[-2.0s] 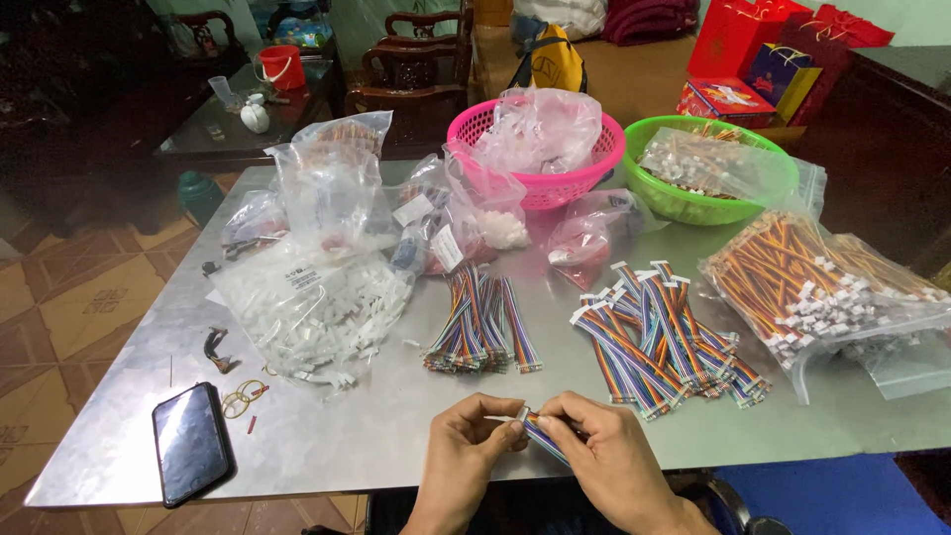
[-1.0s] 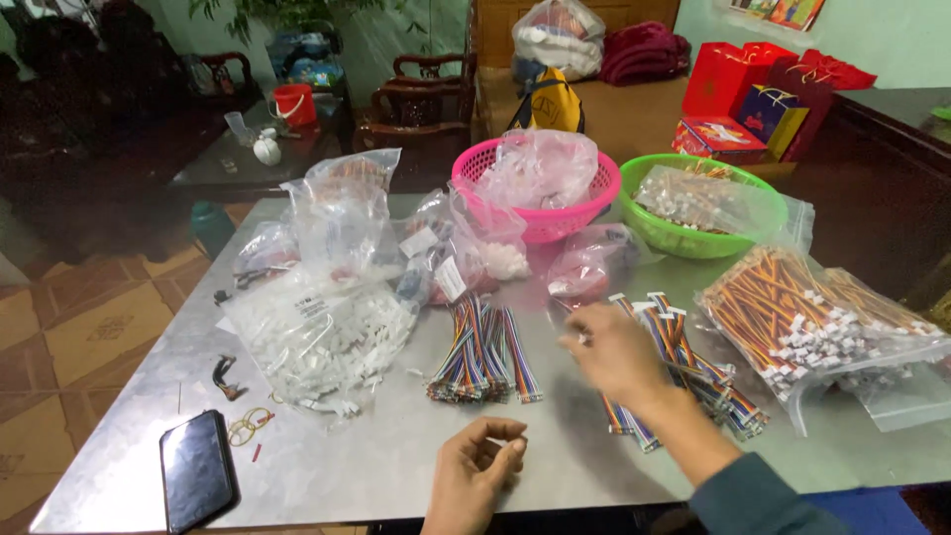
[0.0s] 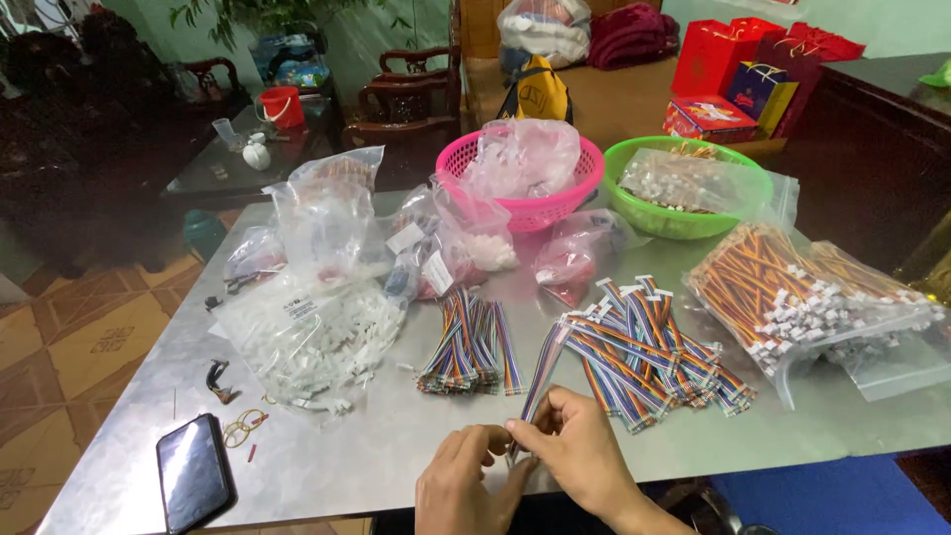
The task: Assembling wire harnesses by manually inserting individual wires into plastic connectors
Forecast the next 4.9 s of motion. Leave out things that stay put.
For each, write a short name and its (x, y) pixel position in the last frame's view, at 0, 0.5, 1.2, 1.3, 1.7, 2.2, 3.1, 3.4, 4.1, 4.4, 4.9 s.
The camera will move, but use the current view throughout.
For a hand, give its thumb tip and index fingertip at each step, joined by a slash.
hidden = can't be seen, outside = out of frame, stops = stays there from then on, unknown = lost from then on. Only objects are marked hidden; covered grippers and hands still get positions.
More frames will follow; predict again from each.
rainbow ribbon cable: (539, 383) (501, 407) (526, 421) (530, 420) (547, 427) (573, 460) (558, 512) (551, 472) (551, 442) stops
white plastic connector: (404, 367) (404, 367) (404, 367) (404, 367) (404, 367) (404, 367) (404, 367) (404, 367) (463, 406) (493, 426) (497, 428)
left hand: (533, 460)/(511, 445) (521, 460)/(515, 466) (529, 475)/(521, 484) (529, 478)/(521, 486) (542, 501)/(534, 504) (553, 495)/(533, 471) (523, 450)/(514, 458) (509, 436)/(506, 441) (427, 391)/(430, 390) (490, 425)/(494, 415) (493, 424)/(500, 419)
right hand: (510, 421)/(533, 435) (514, 452)/(513, 450) (512, 463)/(506, 454) (513, 464)/(508, 456) (530, 438)/(539, 446) (552, 419)/(570, 430) (513, 469)/(538, 481) (513, 446)/(529, 460) (525, 434)/(547, 452) (516, 436)/(514, 448) (514, 440)/(515, 456)

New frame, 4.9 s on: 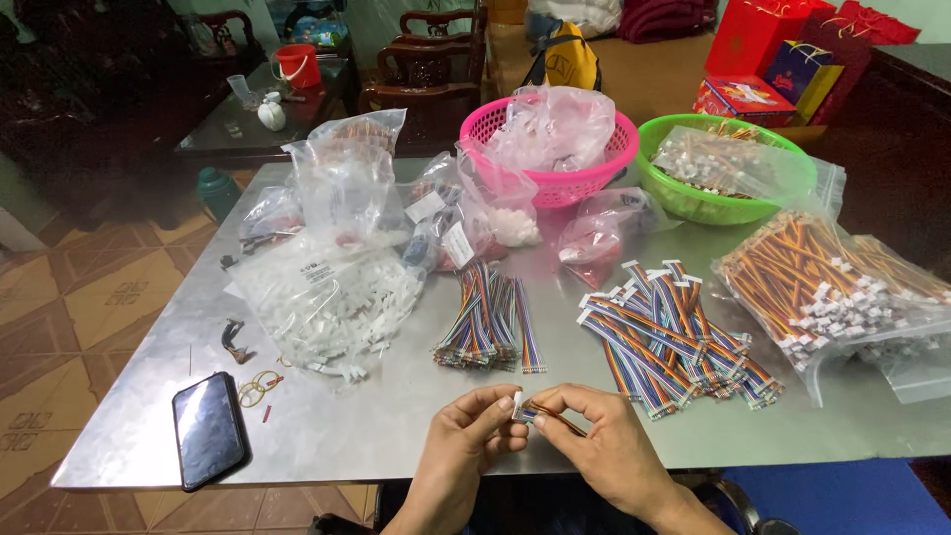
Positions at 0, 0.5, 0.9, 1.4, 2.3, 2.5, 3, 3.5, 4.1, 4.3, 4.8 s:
rainbow ribbon cable: (569, 425) (570, 425) (563, 428) (567, 426) (566, 425) (556, 426) (552, 431) (552, 447) (562, 458) (560, 459) (561, 466)
left hand: (513, 401)/(520, 395) (516, 405)/(523, 398) (520, 420)/(529, 401) (522, 418)/(526, 402) (515, 404)/(525, 401) (520, 403)/(518, 425) (514, 399)/(509, 428) (515, 398)/(511, 427) (503, 394)/(512, 394) (520, 412)/(516, 386) (523, 416)/(522, 393)
right hand: (535, 418)/(535, 433) (537, 417)/(552, 439) (544, 425)/(556, 439) (536, 420)/(545, 441) (533, 420)/(538, 439) (527, 420)/(527, 438) (524, 415)/(522, 426) (525, 413)/(523, 425) (527, 415)/(525, 421) (525, 418)/(523, 425) (527, 421)/(532, 436)

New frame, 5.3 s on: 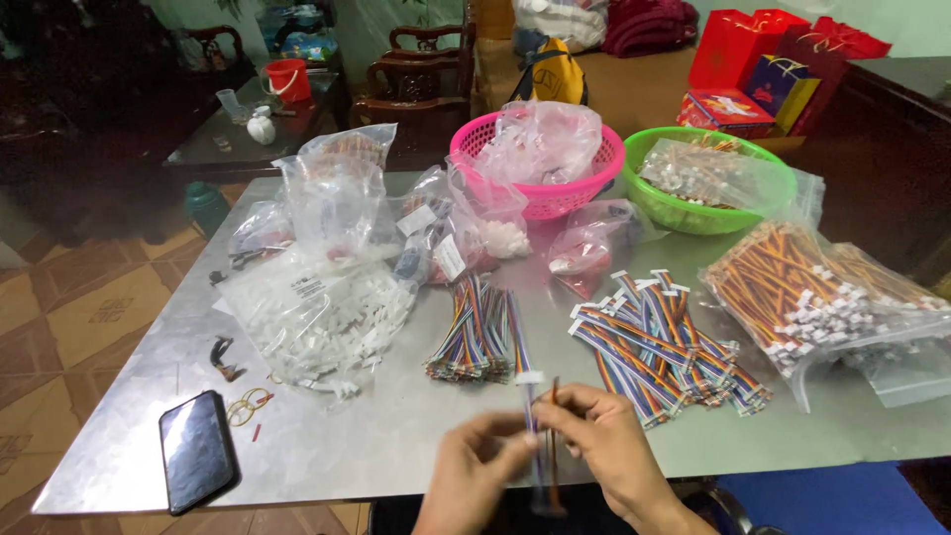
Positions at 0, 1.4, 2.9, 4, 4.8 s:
rainbow ribbon cable: (541, 446) (537, 489) (552, 478) stops
white plastic connector: (529, 377) hidden (498, 414) (505, 411) (513, 413)
left hand: (541, 447)/(536, 427) (509, 413)/(503, 423) (495, 412)/(494, 406) (505, 421)/(503, 406) (513, 423)/(511, 413)
right hand: (535, 410)/(535, 414) (513, 436)/(527, 449) (518, 419)/(523, 434) (523, 422)/(526, 437) (529, 421)/(536, 437)

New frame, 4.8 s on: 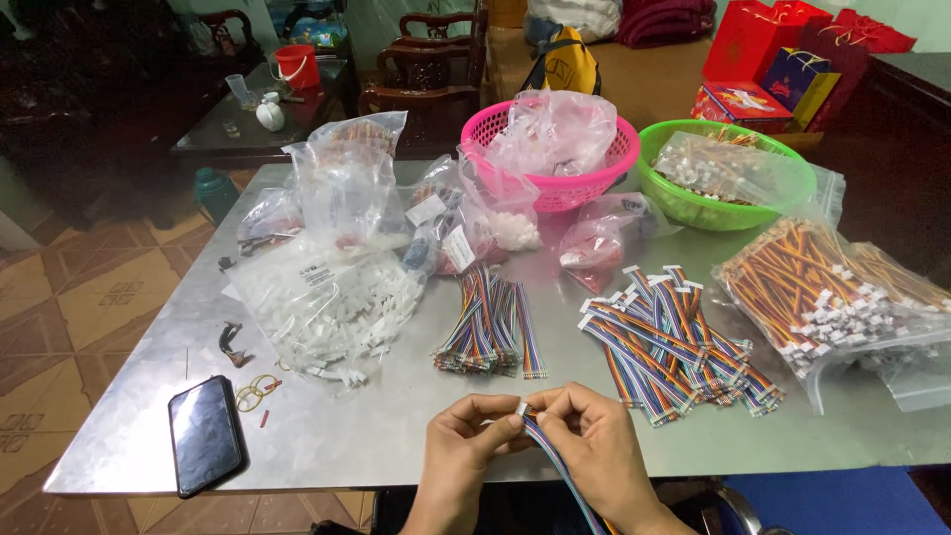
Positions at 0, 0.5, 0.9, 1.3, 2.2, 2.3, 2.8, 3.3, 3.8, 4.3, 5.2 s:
rainbow ribbon cable: (563, 471) (540, 438) (537, 432) (583, 395) (644, 332) stops
rainbow ribbon cable: (529, 334) (529, 334) (529, 334) (529, 334) (552, 344) (548, 359) (518, 375) (530, 382) (545, 390) (564, 403) (551, 480)
white plastic connector: (522, 409) (515, 406) (516, 406) (550, 373) (587, 304) stops
left hand: (520, 418)/(519, 408) (516, 413)/(511, 403) (518, 415)/(512, 405) (521, 410)/(518, 388) (515, 402)/(529, 398) (513, 399)/(538, 405) (534, 436)/(517, 444) (528, 433)/(521, 444) (540, 451)/(532, 463) (552, 471)/(543, 479) (525, 423)/(519, 428)
right hand: (537, 416)/(543, 433) (529, 417)/(529, 429) (530, 416)/(535, 434) (563, 381)/(567, 400) (550, 356)/(548, 348) (548, 370)/(546, 364) (528, 420)/(529, 421) (534, 418)/(527, 420) (525, 429)/(521, 426) (539, 413)/(551, 422) (517, 452)/(524, 463)

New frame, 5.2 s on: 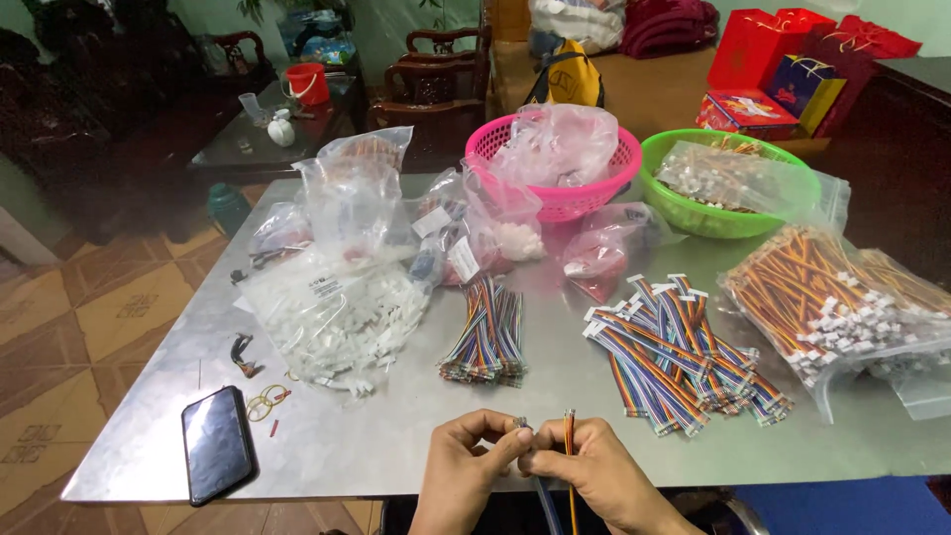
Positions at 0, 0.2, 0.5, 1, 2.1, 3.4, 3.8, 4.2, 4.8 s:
rainbow ribbon cable: (554, 490) (560, 496) (555, 476) (565, 464) (573, 478) (570, 426) (562, 424) (562, 417) (558, 435)
handful of white plastic connectors: hidden hidden hidden (348, 319) hidden (401, 391) stops
left hand: (529, 433)/(523, 438) (523, 425)/(517, 436) (516, 417)/(512, 428) (357, 353)/(368, 323) (434, 363)/(418, 368) (503, 425)/(506, 409) (497, 410)/(506, 388) (492, 423)/(495, 418) (515, 419)/(515, 424)
right hand: (522, 463)/(528, 473) (524, 454)/(541, 468) (521, 434)/(523, 441) (534, 439)/(537, 448) (530, 440)/(535, 453) (538, 422)/(550, 439) (530, 425)/(533, 439) (526, 414)/(535, 431) (522, 429)/(528, 448)

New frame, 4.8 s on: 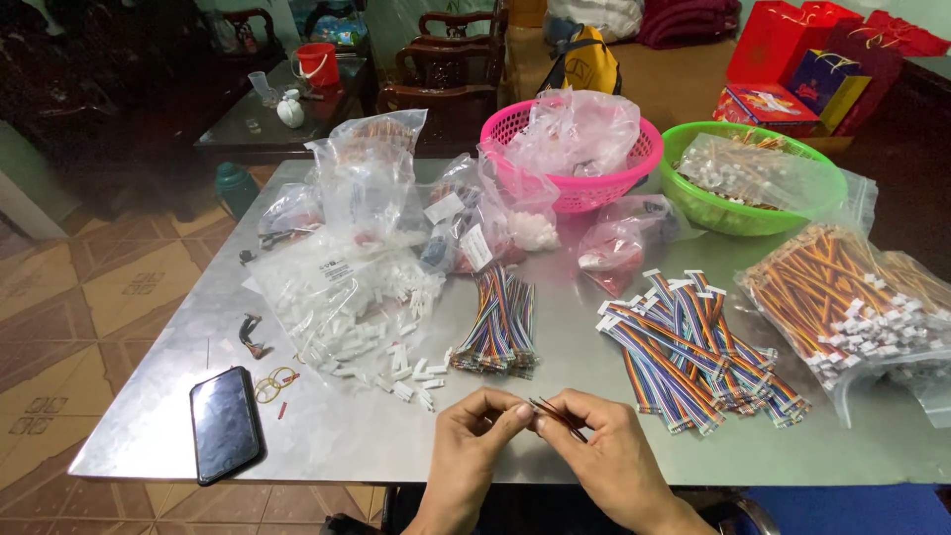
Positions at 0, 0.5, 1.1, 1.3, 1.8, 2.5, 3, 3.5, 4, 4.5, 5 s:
rainbow ribbon cable: (574, 425) (594, 414) (571, 404) (571, 407) (570, 408) (570, 420) (565, 413) stops
white plastic connector: hidden hidden (512, 386) (516, 390) (520, 395) (523, 399) (522, 398) (523, 401) stops
left hand: (529, 408)/(528, 413) (520, 421)/(505, 395) (508, 388)/(508, 377) (511, 391)/(515, 379) (516, 393)/(520, 384) (519, 407)/(524, 388) (522, 407)/(525, 388) stops
right hand: (535, 418)/(541, 437) (562, 409)/(558, 422) (539, 400)/(534, 408) (537, 402)/(530, 410) (537, 406)/(536, 418) (539, 411)/(539, 420) (537, 409)/(539, 425) (533, 416)/(541, 432) (538, 413)/(538, 429) (535, 413)/(534, 429) (532, 412)/(530, 422)

